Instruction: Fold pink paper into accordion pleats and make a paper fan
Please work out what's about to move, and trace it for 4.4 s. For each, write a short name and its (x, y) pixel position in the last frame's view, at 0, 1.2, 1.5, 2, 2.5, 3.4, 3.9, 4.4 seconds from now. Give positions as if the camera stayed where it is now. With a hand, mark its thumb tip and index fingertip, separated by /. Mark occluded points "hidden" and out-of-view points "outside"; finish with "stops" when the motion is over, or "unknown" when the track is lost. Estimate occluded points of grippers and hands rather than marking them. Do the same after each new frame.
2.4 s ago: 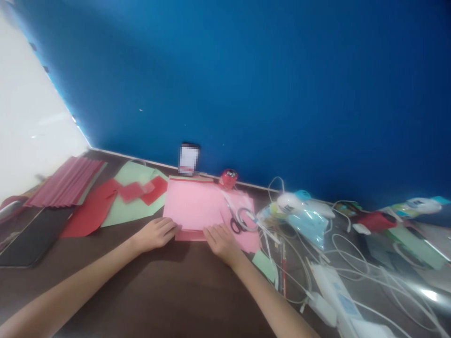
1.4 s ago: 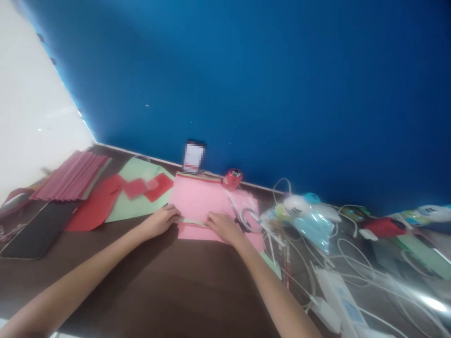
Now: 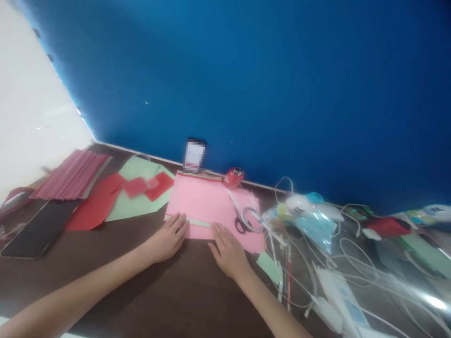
pink paper sheet with pleats: (198, 201) (217, 242) (219, 243) (196, 252) (199, 236) stops
left hand: (182, 237)/(189, 224) (186, 224)/(194, 223) (192, 214)/(197, 216) (187, 210)/(188, 205) (184, 194)/(189, 199) (194, 196)/(196, 197) unknown
right hand: (212, 242)/(211, 226) (245, 221)/(247, 226) (249, 206)/(244, 213) (220, 213)/(221, 214) (222, 204)/(219, 207) (216, 204)/(214, 206) (218, 208)/(214, 211) (217, 208)/(217, 213)

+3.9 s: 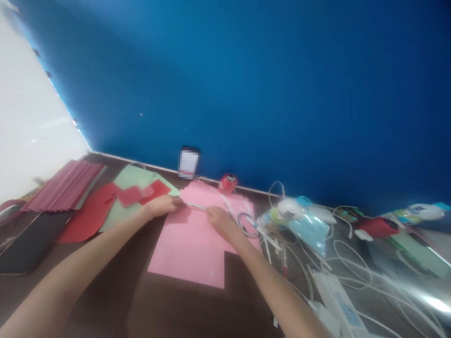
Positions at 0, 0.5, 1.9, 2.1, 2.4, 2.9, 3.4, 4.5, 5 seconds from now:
pink paper sheet with pleats: (192, 244) (191, 244) (201, 206) (201, 210) (201, 212) (207, 197) (207, 187) (195, 207) (196, 206)
right hand: (213, 214)/(209, 217) (212, 214)/(212, 219) (215, 215)/(208, 208) (213, 215)/(206, 212) (211, 216)/(203, 216) (220, 202)/(216, 202) (234, 195)/(226, 189) (217, 226)/(216, 229) (216, 222)/(216, 225)

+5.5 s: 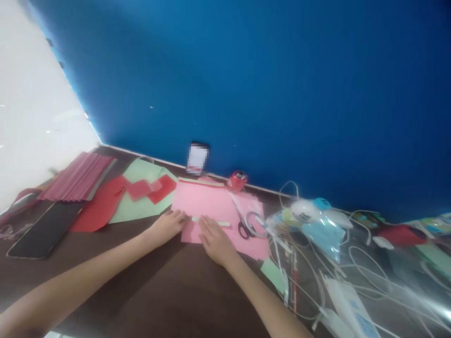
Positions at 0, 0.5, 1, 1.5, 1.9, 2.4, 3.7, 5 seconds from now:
pink paper sheet with pleats: (202, 204) (201, 202) (210, 252) (199, 252) (200, 256) (201, 260) (199, 231) (194, 232)
left hand: (179, 222)/(188, 217) (179, 221)/(180, 222) (176, 228)/(180, 228) unknown
right hand: (201, 234)/(196, 220) (216, 227)/(208, 221) (230, 230)/(232, 235) (217, 218)/(218, 221) (217, 221)/(218, 223) (204, 217)/(205, 224) (221, 209)/(216, 212) (219, 212)/(218, 212)

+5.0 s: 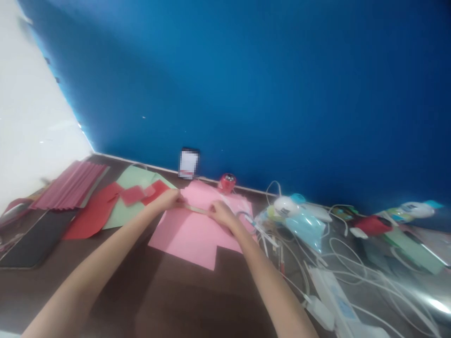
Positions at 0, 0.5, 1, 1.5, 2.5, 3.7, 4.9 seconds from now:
pink paper sheet with pleats: (188, 234) (194, 235) (194, 237) (193, 243) (194, 242) (203, 212) (200, 208)
left hand: (184, 205)/(181, 205) (183, 209)/(180, 209) (189, 211)/(189, 211) (193, 217)/(194, 212) (182, 210)/(175, 215) (176, 224)/(179, 225) (181, 222)/(187, 220)
right hand: (211, 214)/(211, 213) (215, 213)/(209, 214) (210, 220)/(209, 217) (201, 217)/(200, 220) (220, 218)/(219, 220) (224, 232)/(222, 235) (207, 224)/(209, 224)

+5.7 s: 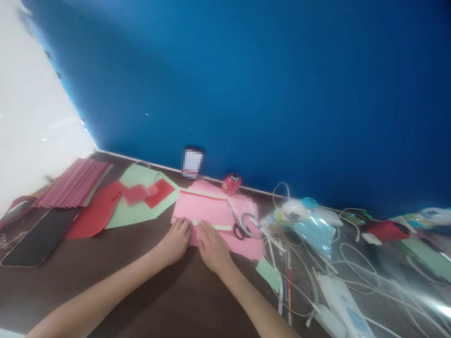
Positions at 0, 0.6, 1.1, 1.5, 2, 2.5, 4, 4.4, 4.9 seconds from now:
pink paper sheet with pleats: (202, 210) (203, 210) (203, 209) (204, 209) (205, 225) (196, 245) (199, 219) (200, 218) (198, 237)
left hand: (186, 235)/(194, 225) (192, 241)/(196, 224) (191, 241)/(196, 225) (186, 226)/(193, 224) (189, 223)/(191, 229) (187, 218)/(191, 222) (191, 230)/(194, 215) (192, 232)/(193, 214) (186, 215)/(189, 217)
right hand: (202, 238)/(198, 224) (203, 239)/(204, 223) (211, 242)/(211, 224) (220, 234)/(217, 228) (219, 231)/(221, 237) (213, 222)/(211, 223) (198, 227)/(198, 214) (203, 228)/(204, 214) (215, 218)/(214, 221)

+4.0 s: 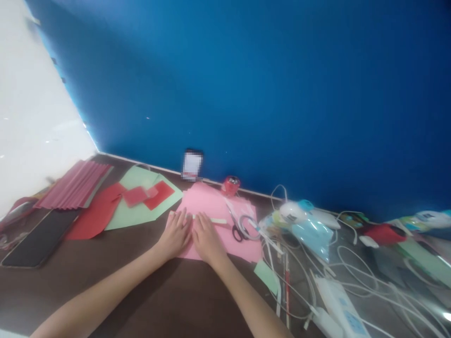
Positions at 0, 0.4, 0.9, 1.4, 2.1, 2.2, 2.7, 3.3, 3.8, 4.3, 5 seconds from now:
pink paper sheet with pleats: (197, 221) (198, 220) (196, 239) (194, 239) (201, 213) (200, 213) (199, 208) (200, 209) (199, 208) (198, 208) (199, 213)
left hand: (190, 232)/(193, 218) (190, 234)/(191, 216) (185, 218)/(187, 219) (184, 216)/(183, 216) (182, 221)/(186, 223) (183, 220)/(186, 222) (180, 212)/(180, 213) (182, 214)/(184, 210) (187, 231)/(193, 218) (187, 235)/(190, 218) (173, 216)/(185, 209)
right hand: (196, 230)/(196, 216) (202, 230)/(203, 216) (213, 220)/(212, 223) (215, 219)/(213, 219) (215, 227)/(213, 231) (215, 226)/(213, 230) (214, 218)/(213, 221) (214, 217)/(213, 218) (192, 232)/(192, 216) (204, 233)/(206, 217) (218, 224)/(214, 217)

